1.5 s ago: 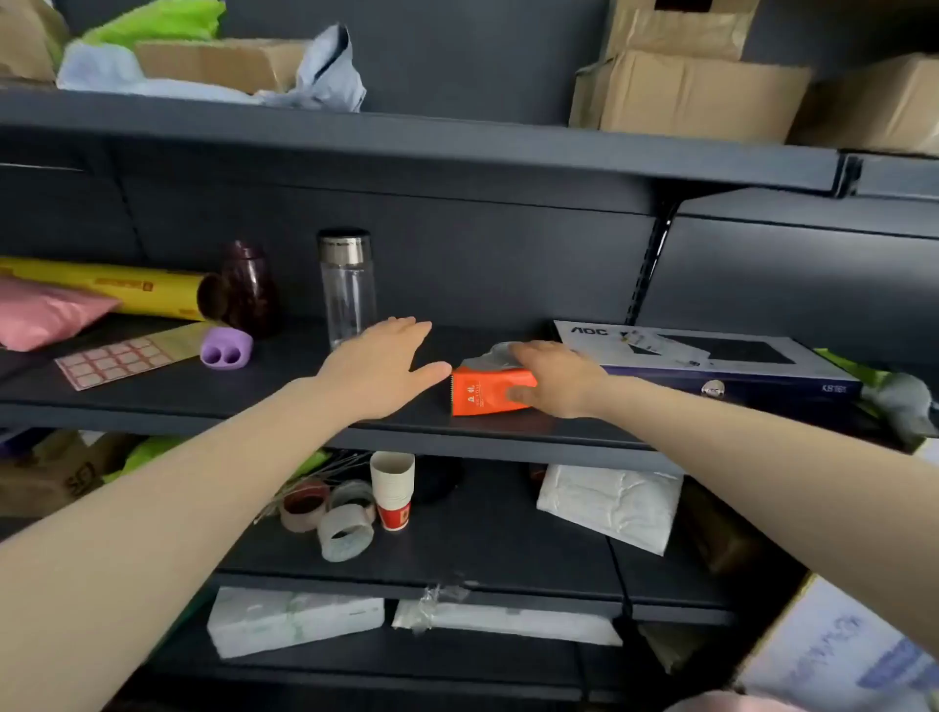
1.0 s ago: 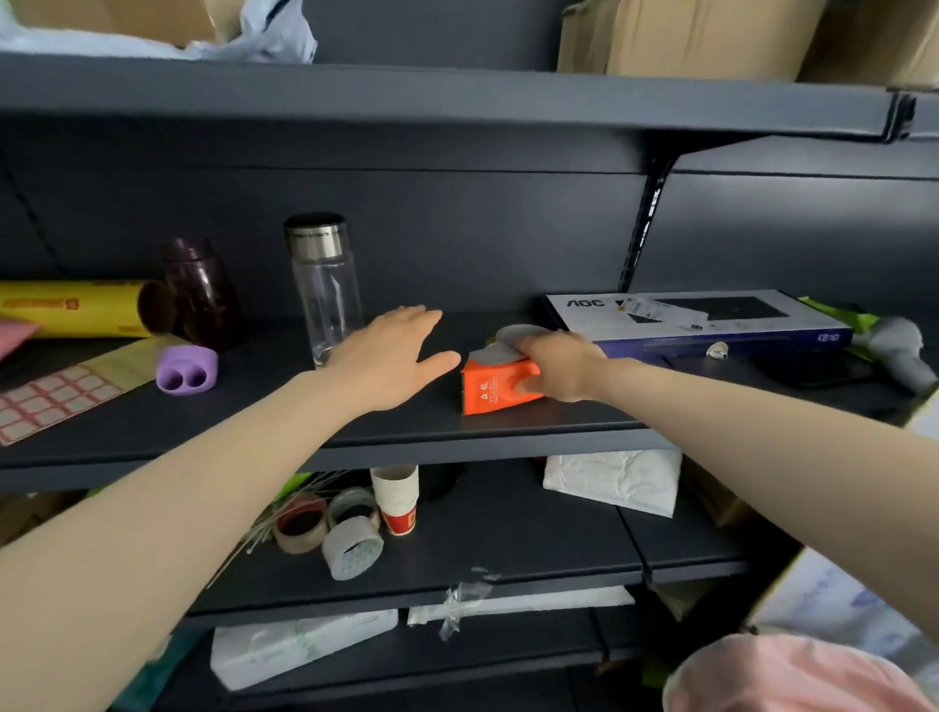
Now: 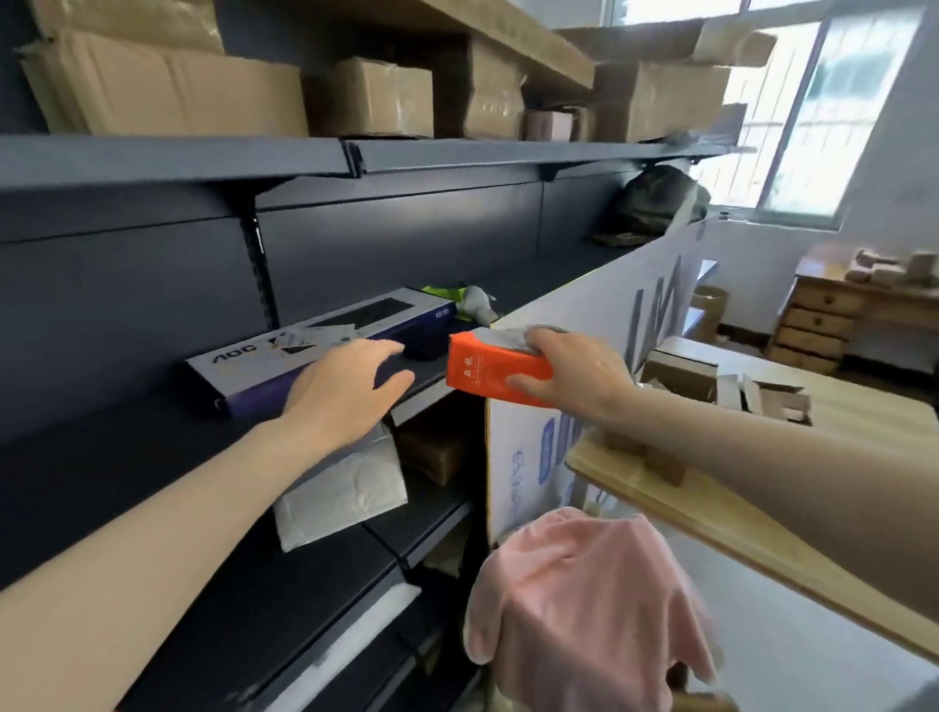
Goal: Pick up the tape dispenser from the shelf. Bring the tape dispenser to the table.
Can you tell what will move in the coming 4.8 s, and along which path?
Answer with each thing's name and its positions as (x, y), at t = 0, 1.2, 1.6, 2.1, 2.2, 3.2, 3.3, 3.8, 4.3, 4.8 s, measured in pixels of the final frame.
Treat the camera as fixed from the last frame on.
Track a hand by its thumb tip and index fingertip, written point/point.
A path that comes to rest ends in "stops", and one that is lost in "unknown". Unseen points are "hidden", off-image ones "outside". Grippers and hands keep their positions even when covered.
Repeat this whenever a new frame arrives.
orange tape dispenser: (499, 366) outside outside outside outside outside outside outside outside outside
left hand: (409, 365)/(403, 338) outside outside outside outside outside outside outside outside (927, 320)/(895, 315)
right hand: (498, 376)/(518, 347) outside outside outside outside outside outside outside outside outside

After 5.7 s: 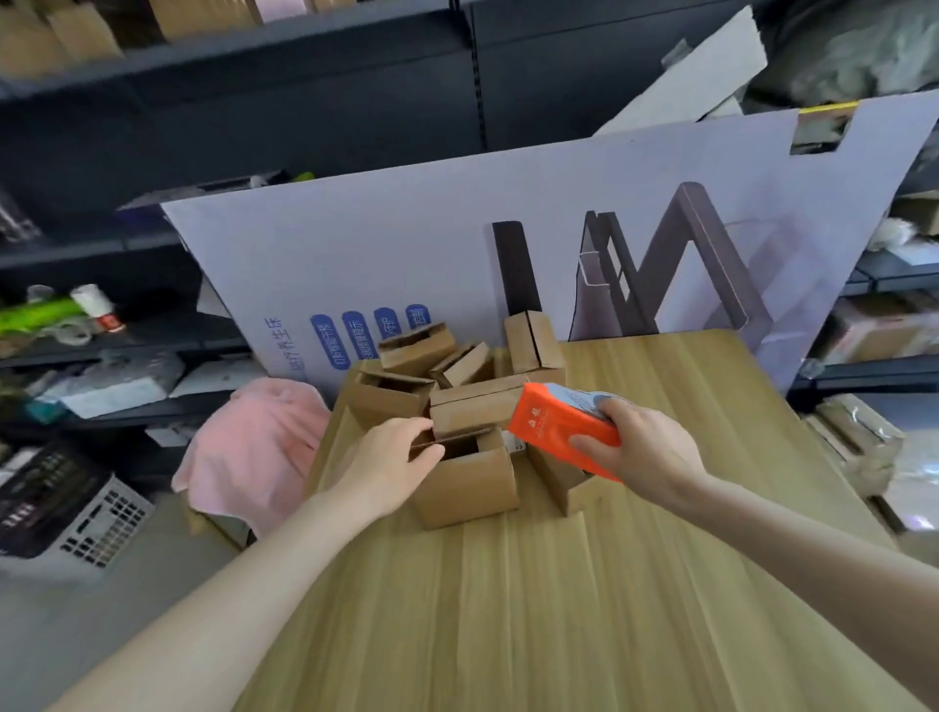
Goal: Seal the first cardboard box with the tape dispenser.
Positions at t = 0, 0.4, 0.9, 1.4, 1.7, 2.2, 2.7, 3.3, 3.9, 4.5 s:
orange tape dispenser: (566, 427) (556, 426) (540, 437) (544, 462) (543, 486) (521, 500) (520, 507) (522, 508) (521, 511) (493, 509)
small brown cardboard box: (464, 479) (464, 479) (489, 497) (489, 519) (508, 561) (494, 549) (476, 541) stops
left hand: (438, 440)/(432, 411) (454, 437)/(449, 415) (466, 449)/(466, 433) (473, 480)/(485, 463) (493, 530)/(506, 506) (495, 533)/(504, 519) (453, 462)/(468, 480) (473, 479)/(475, 482) (470, 486)/(473, 487) (436, 500)/(450, 490)
right hand: (576, 436)/(598, 431) (561, 429)/(584, 432) (543, 440)/(562, 443) (549, 464)/(564, 467) (542, 485)/(552, 490) (521, 491)/(526, 500) (519, 499)/(525, 509) (519, 500)/(524, 505) (518, 505)/(524, 514) (488, 495)/(511, 515)

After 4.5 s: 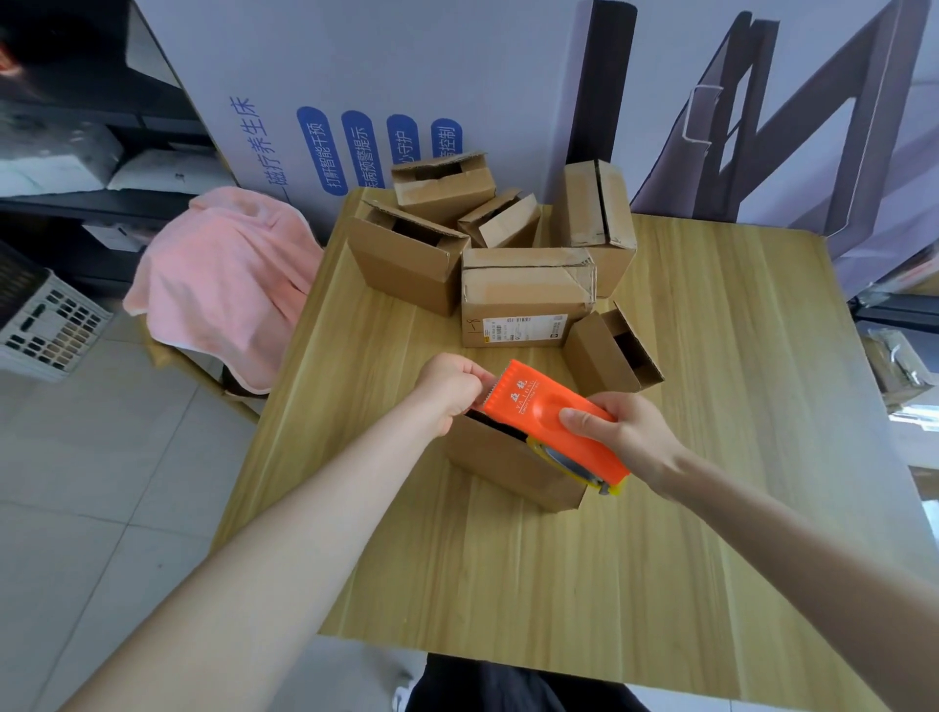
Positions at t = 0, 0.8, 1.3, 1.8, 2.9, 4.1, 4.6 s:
orange tape dispenser: (555, 426) (580, 447) (585, 433) (587, 429) (580, 440) stops
left hand: (473, 394)/(494, 387) (427, 383)/(434, 382) (429, 340)/(433, 345) (437, 346)/(439, 351) (446, 394)/(448, 399) (472, 388)/(466, 370) (513, 377)/(513, 394)
right hand: (559, 413)/(570, 432) (578, 427)/(594, 451) (590, 420)/(603, 443) (582, 408)/(600, 432) (575, 416)/(598, 442) (581, 413)/(599, 439) (583, 419)/(604, 443)

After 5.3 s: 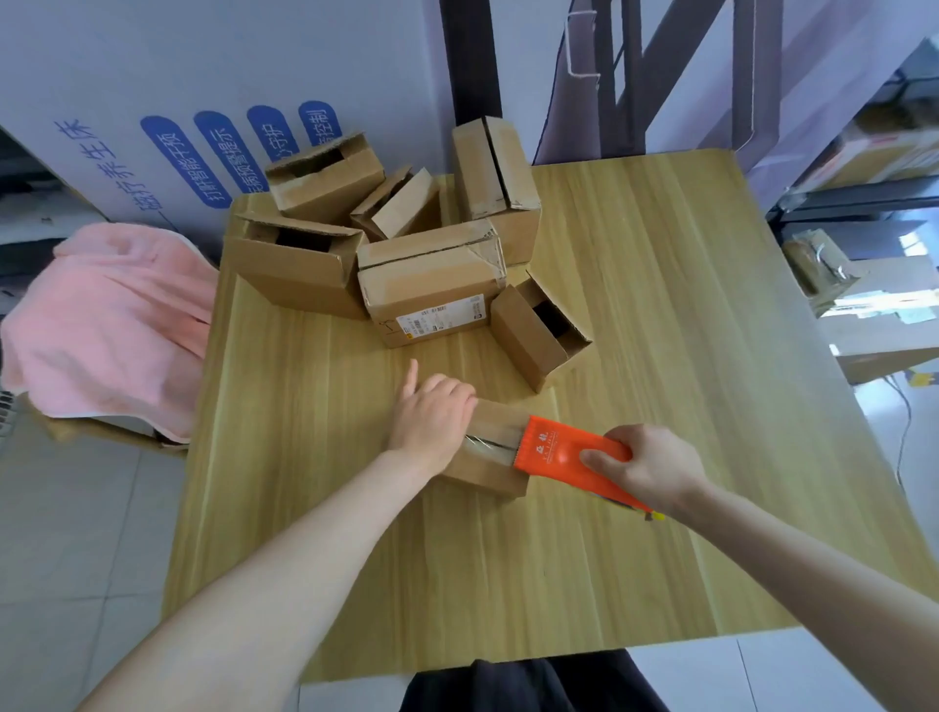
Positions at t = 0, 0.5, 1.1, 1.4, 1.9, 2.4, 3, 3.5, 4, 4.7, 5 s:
orange tape dispenser: (585, 462) (589, 464) (602, 462) (606, 464) (614, 464) (617, 384) (597, 348) (569, 348) (604, 398) (633, 501) (619, 502)
small brown cardboard box: (472, 445) (459, 436) (465, 433) (463, 435) (461, 440) (484, 495) (456, 495) stops
left hand: (470, 392)/(470, 396) (512, 405)/(504, 412) (513, 402)/(503, 412) (515, 403)/(506, 411) (517, 423)/(507, 411) (472, 384)/(467, 365) (506, 283)/(528, 293) (484, 281)/(483, 291) (452, 325)/(466, 316) (470, 392)/(471, 392) (470, 398)/(471, 399)
right hand: (586, 447)/(603, 466) (593, 455)/(601, 470) (587, 441)/(624, 458) (581, 431)/(611, 439) (595, 427)/(622, 437) (639, 387)/(622, 385) (620, 354)/(605, 350) (589, 352)/(583, 347) (619, 396)/(627, 404) (636, 482)/(651, 510) (620, 481)/(637, 508)

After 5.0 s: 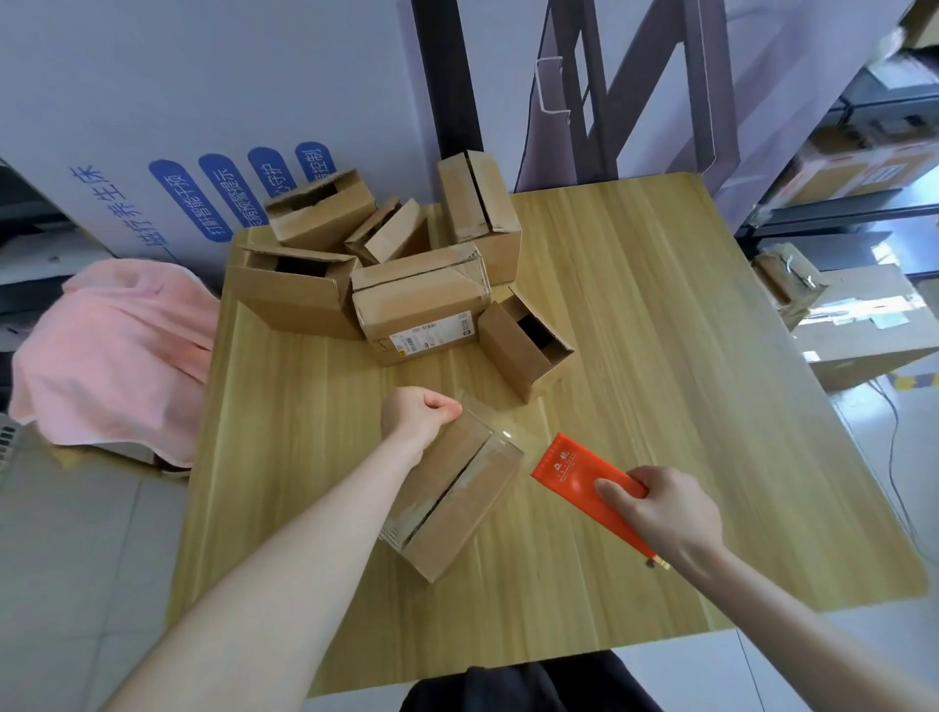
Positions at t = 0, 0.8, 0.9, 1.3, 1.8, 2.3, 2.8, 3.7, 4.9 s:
orange tape dispenser: (602, 498) (563, 447) (561, 441) (553, 431) (550, 435) (553, 406) (554, 418) stops
small brown cardboard box: (449, 493) (453, 493) (455, 492) (462, 491) (468, 488) (510, 461) stops
left hand: (460, 408)/(460, 408) (447, 416)/(431, 412) (451, 417)/(429, 413) (450, 417)/(429, 414) (445, 419)/(424, 420) (454, 427)/(458, 438) (486, 400)/(491, 380) (491, 405)/(498, 388) (435, 418)/(451, 411)
right hand: (601, 477)/(619, 502) (563, 430)/(594, 446) (561, 423)/(596, 440) (559, 414)/(588, 430) (542, 424)/(559, 436) (568, 383)/(578, 432) (565, 396)/(567, 439) (560, 402)/(559, 440) (560, 397)/(562, 432)

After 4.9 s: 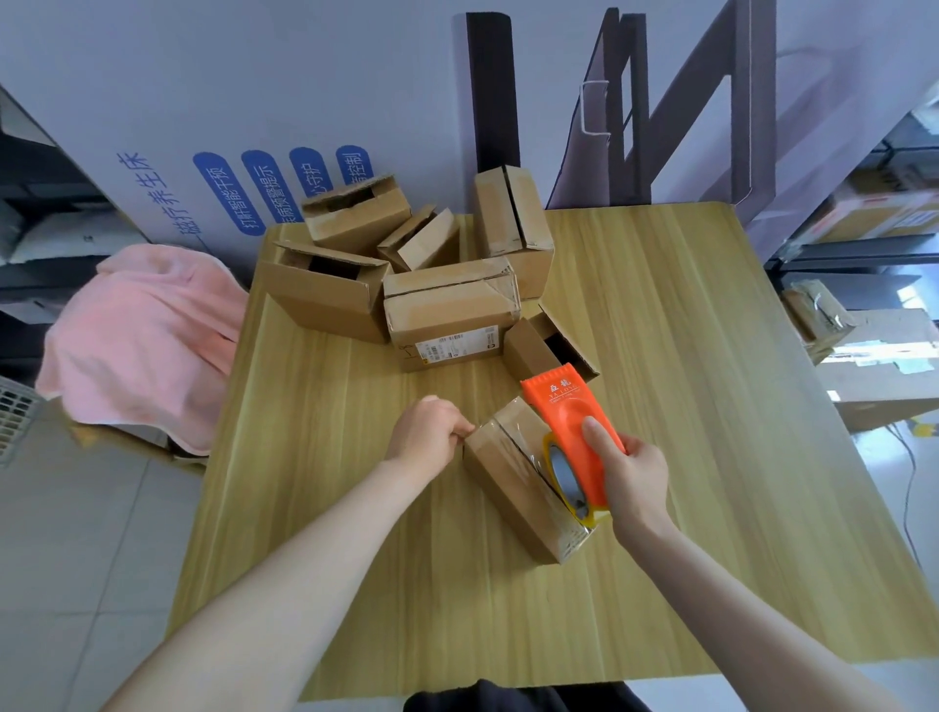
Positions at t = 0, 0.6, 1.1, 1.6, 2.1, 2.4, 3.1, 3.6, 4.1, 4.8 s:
orange tape dispenser: (574, 442) (567, 440) (607, 411) (574, 404) (548, 390) (545, 399) (588, 492) (572, 487) (565, 481) (550, 457)
small brown cardboard box: (527, 482) (533, 481) (548, 490) (452, 490) stops
left hand: (457, 430)/(473, 424) (488, 429)/(487, 400) (544, 452)/(557, 419) (453, 419)/(440, 407) (491, 333)/(484, 335) (469, 340)/(474, 338) (450, 404)/(457, 403) (451, 404)/(452, 399) (440, 399)/(404, 386) (443, 404)/(435, 398)
right hand: (588, 422)/(587, 457) (580, 420)/(580, 460) (628, 394)/(622, 434) (588, 401)/(575, 409) (565, 389)/(557, 395) (557, 398)/(559, 412) (595, 476)/(609, 500) (573, 471)/(593, 497) (566, 464)/(586, 491) (557, 441)/(586, 464)

